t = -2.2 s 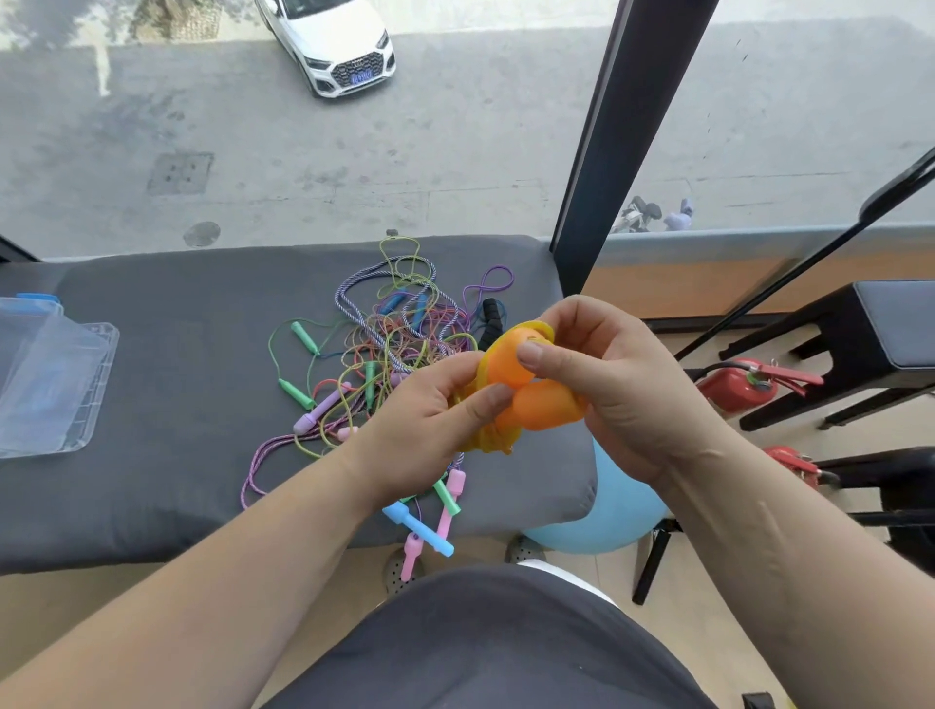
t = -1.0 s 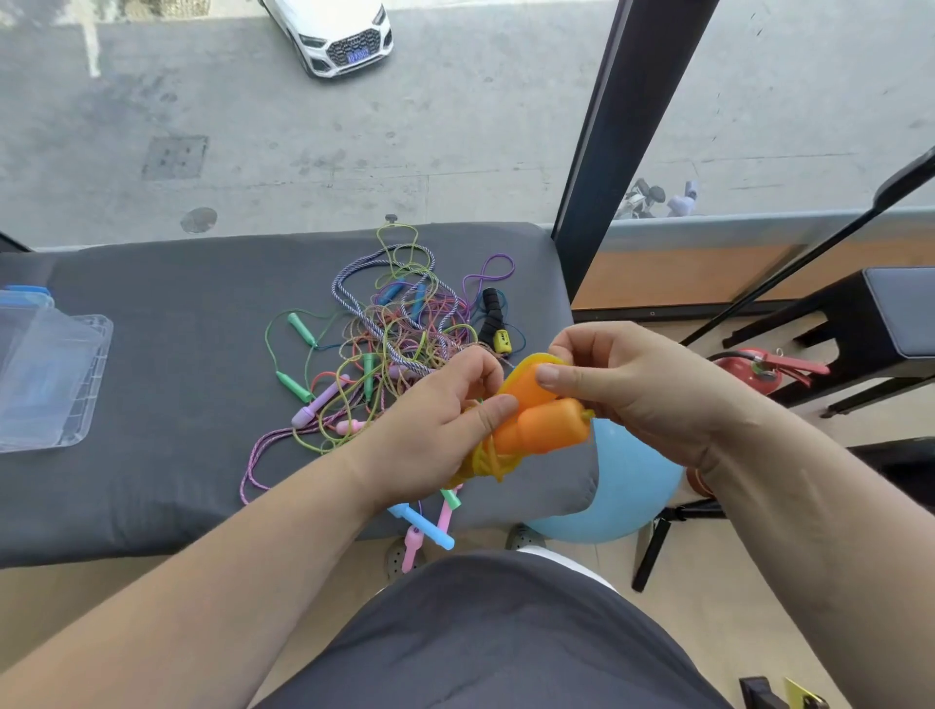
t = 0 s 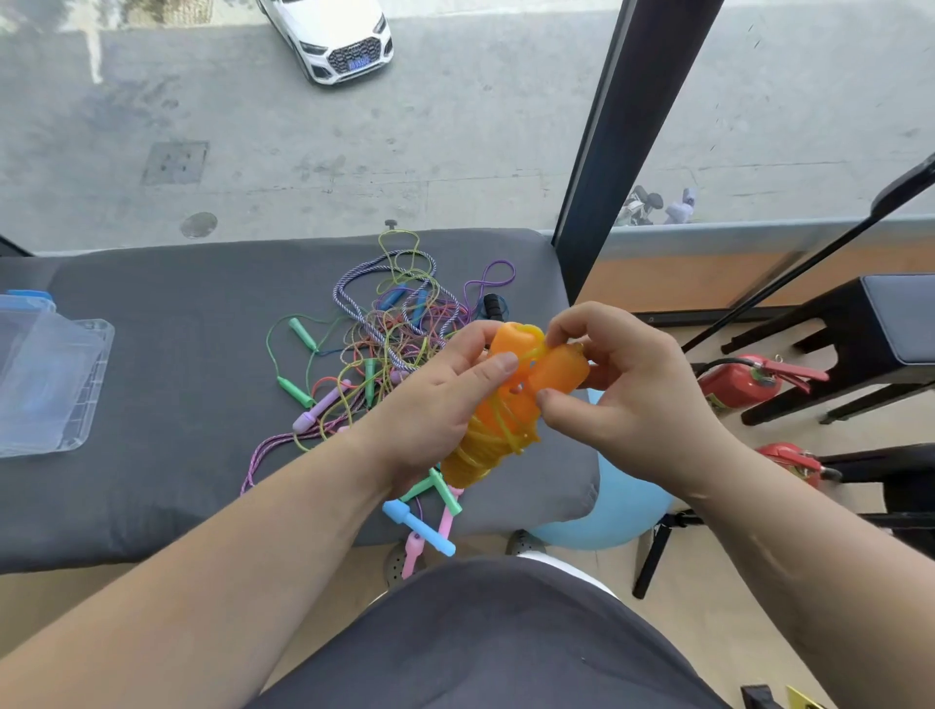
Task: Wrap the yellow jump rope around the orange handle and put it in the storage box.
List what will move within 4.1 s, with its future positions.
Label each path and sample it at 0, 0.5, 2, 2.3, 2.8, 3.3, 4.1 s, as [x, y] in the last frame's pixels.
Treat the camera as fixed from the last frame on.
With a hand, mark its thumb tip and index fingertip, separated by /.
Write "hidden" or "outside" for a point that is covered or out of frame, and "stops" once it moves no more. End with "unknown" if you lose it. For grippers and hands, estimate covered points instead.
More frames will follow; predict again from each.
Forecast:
yellow jump rope with orange handles: [505, 405] [512, 416] [230, 520] outside outside outside outside
left hand: [514, 356]/[534, 346] [519, 355]/[531, 347] [139, 531]/[130, 533] outside outside outside outside
right hand: [543, 394]/[545, 351] [525, 360]/[536, 371] [189, 585]/[172, 491] outside outside outside outside

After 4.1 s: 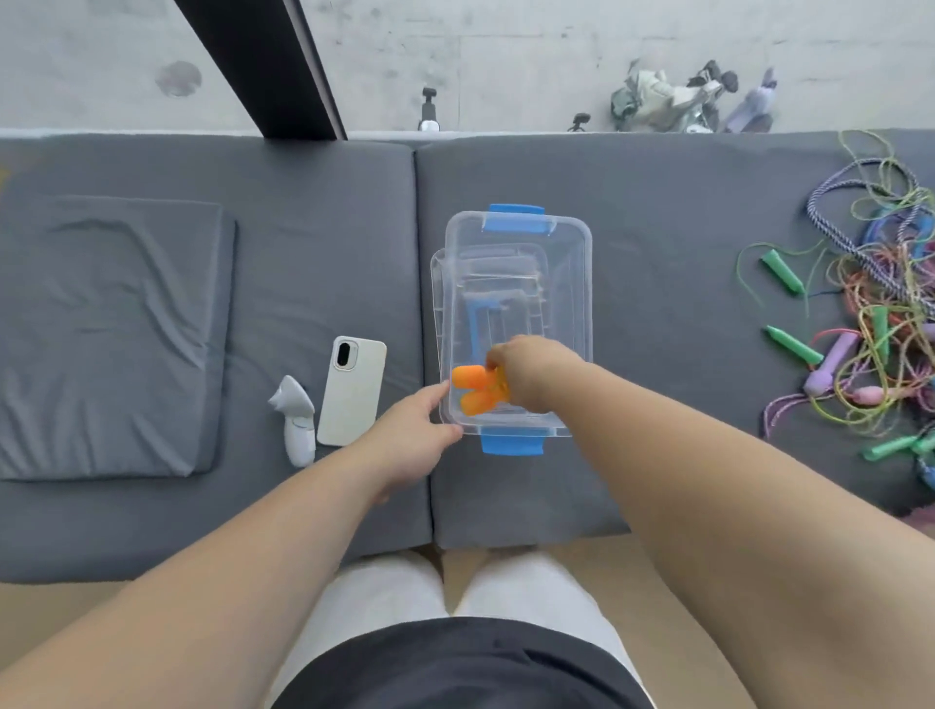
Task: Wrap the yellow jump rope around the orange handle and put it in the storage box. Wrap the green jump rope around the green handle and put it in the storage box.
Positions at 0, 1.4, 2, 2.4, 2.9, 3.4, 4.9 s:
yellow jump rope with orange handles: [482, 387] [514, 388] stops
green jump rope with green handles: [891, 447] [891, 447] [891, 447] [891, 447] [891, 447] [854, 440] outside
left hand: [456, 427]/[452, 376] [760, 523]/[736, 494] outside outside outside/[924, 452] [915, 475]/[885, 453] outside
right hand: [523, 384]/[494, 363] [859, 601]/[856, 558] outside outside outside outside outside

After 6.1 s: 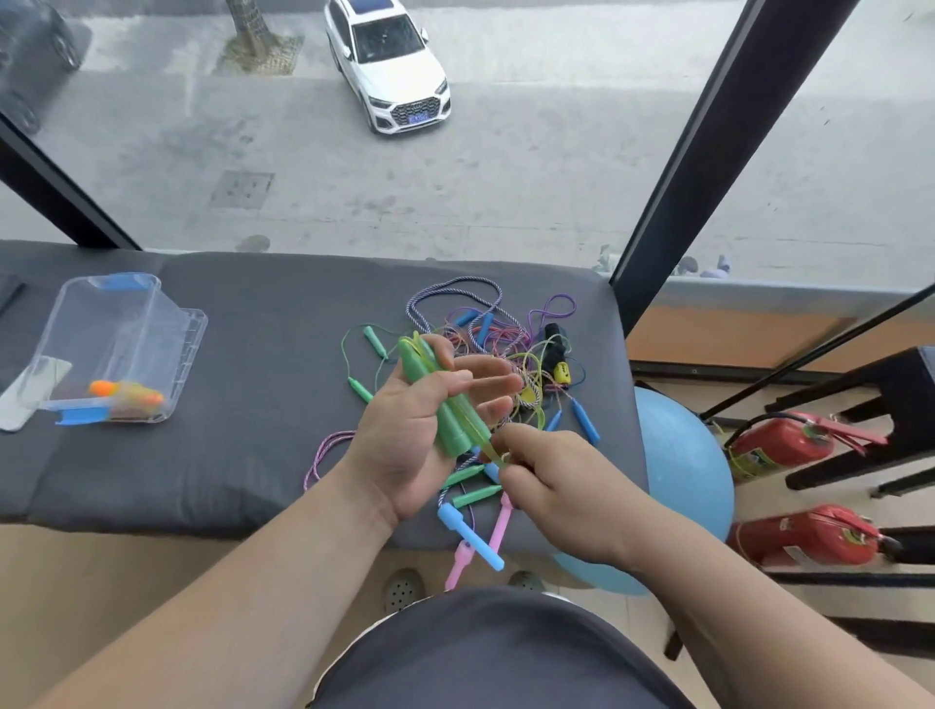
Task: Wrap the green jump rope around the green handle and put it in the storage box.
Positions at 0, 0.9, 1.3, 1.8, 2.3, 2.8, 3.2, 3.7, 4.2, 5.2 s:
green jump rope with green handles: [443, 401] [502, 450] [522, 446] [531, 437] [528, 436] [517, 411] [530, 463] [508, 392] [532, 452] [530, 403]
left hand: [473, 379]/[457, 365] [526, 468]/[505, 435] [542, 471]/[514, 443] [545, 465]/[514, 430] [546, 458]/[510, 432] [519, 437]/[492, 410] [537, 497]/[511, 455] [519, 416]/[487, 398] [537, 475]/[513, 442] [526, 420]/[500, 410]
right hand: [505, 461]/[496, 471] [511, 463]/[524, 445] [532, 454]/[530, 446] [554, 427]/[533, 424] [544, 399]/[534, 419] [564, 427]/[570, 443] [560, 445]/[570, 453] [558, 396]/[558, 414] [555, 444]/[549, 453] [557, 431]/[565, 436]

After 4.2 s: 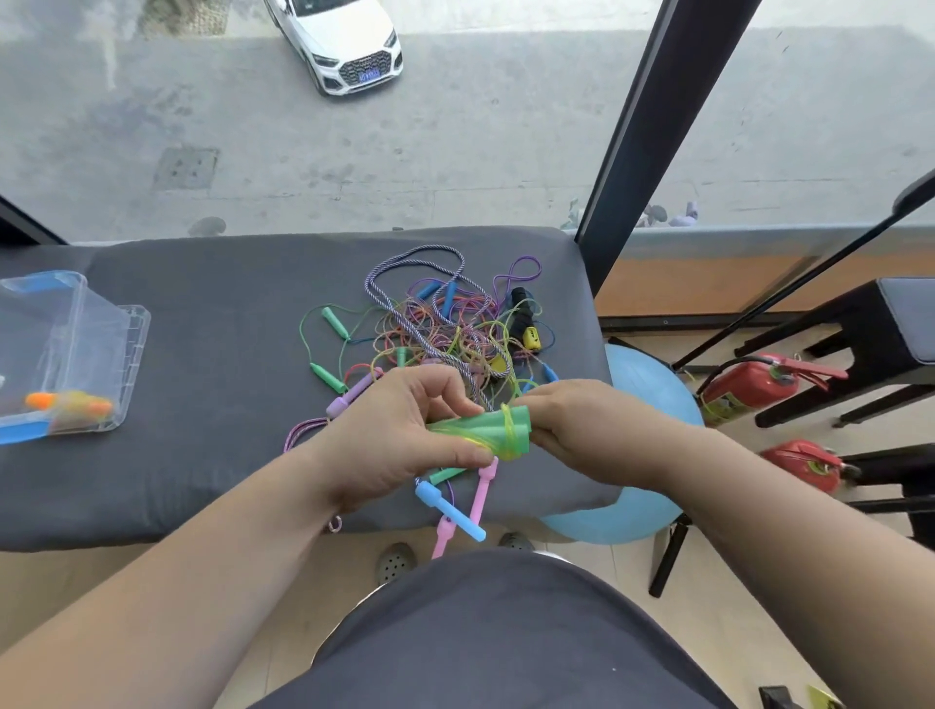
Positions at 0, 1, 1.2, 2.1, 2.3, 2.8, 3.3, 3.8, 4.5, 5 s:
green jump rope with green handles: [488, 433] [481, 382] [486, 385] [468, 420] [483, 404] [495, 422] [491, 470] [487, 387] [523, 482] [490, 446]
left hand: [492, 459]/[464, 427] [478, 401]/[449, 392] [468, 409]/[460, 399] [485, 440]/[460, 423] [484, 419]/[463, 407] [478, 440]/[466, 430] [499, 488]/[473, 462] [489, 415]/[455, 398] [505, 496]/[492, 470] [492, 469]/[463, 437]
right hand: [513, 422]/[509, 430] [511, 409]/[521, 413] [509, 418]/[518, 432] [486, 407]/[518, 434] [501, 417]/[530, 439] [510, 440]/[519, 470] [489, 427]/[515, 447] [509, 409]/[499, 400] [536, 446]/[542, 449] [476, 396]/[482, 415]

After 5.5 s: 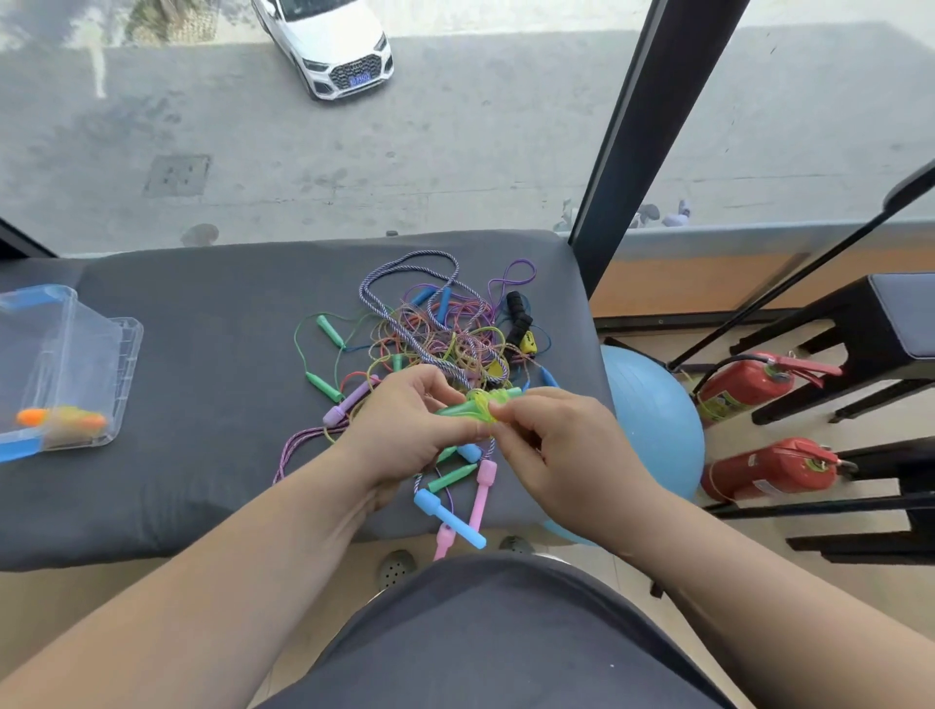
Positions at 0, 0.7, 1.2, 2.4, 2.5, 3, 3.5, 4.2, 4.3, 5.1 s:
green jump rope with green handles: [479, 406] [487, 428] [517, 369] [527, 367] [536, 362] [533, 418] [504, 437] [538, 374] [547, 411] [501, 432]
left hand: [490, 433]/[455, 408] [488, 445]/[461, 422] [497, 388]/[485, 372] [508, 387]/[495, 371] [514, 379]/[505, 364] [504, 424]/[499, 410] [483, 433]/[478, 419] [504, 384]/[506, 373] [526, 417]/[522, 401] [492, 426]/[473, 416]
right hand: [495, 420]/[498, 433] [511, 410]/[514, 426] [527, 426]/[517, 434] [533, 390]/[540, 399] [542, 390]/[555, 404] [550, 427]/[566, 431] [499, 396]/[515, 413] [520, 438]/[523, 449] [524, 449]/[529, 457] [510, 414]/[506, 412]

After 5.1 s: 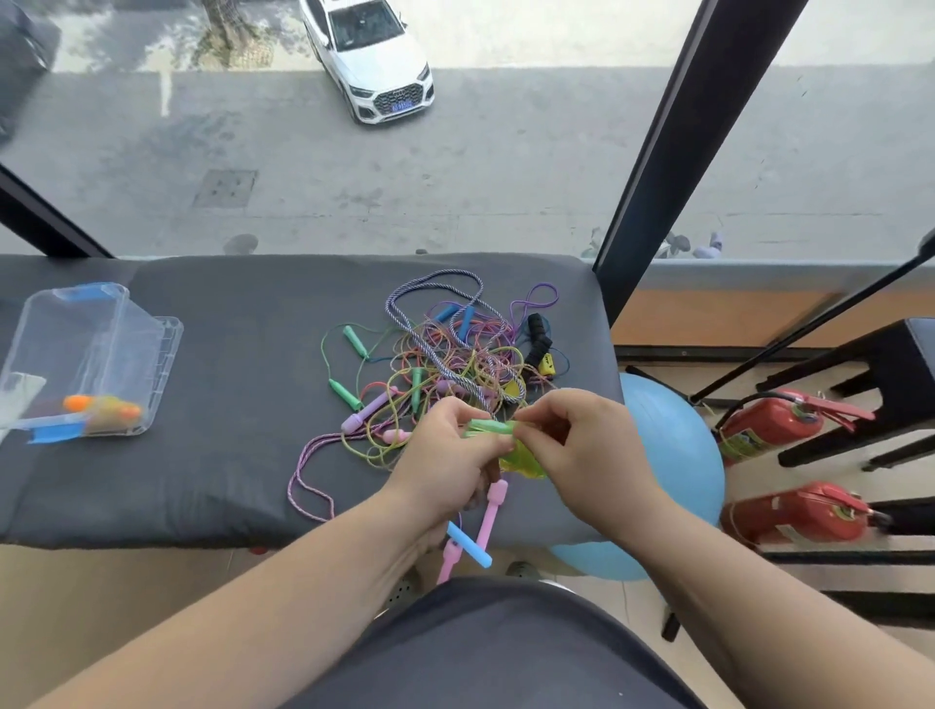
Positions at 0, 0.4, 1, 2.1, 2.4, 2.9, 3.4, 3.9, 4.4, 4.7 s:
green jump rope with green handles: [511, 446] [495, 422] [488, 454] [494, 439] [500, 443] [514, 441] [505, 440] [503, 443] [404, 453] [202, 520]
left hand: [503, 440]/[485, 429] [503, 412]/[491, 397] [515, 455]/[520, 451] [491, 461]/[477, 461] [492, 408]/[478, 443] [505, 408]/[497, 444] [503, 393]/[510, 416] [504, 397]/[500, 423] [397, 423]/[406, 421] [189, 489]/[214, 488]
right hand: [521, 429]/[517, 427] [512, 425]/[506, 413] [511, 444]/[512, 435] [511, 426]/[509, 438] [511, 431]/[520, 424] [522, 426]/[524, 436] [492, 434]/[518, 443] [522, 423]/[524, 405] [409, 458]/[416, 427] [190, 533]/[223, 458]

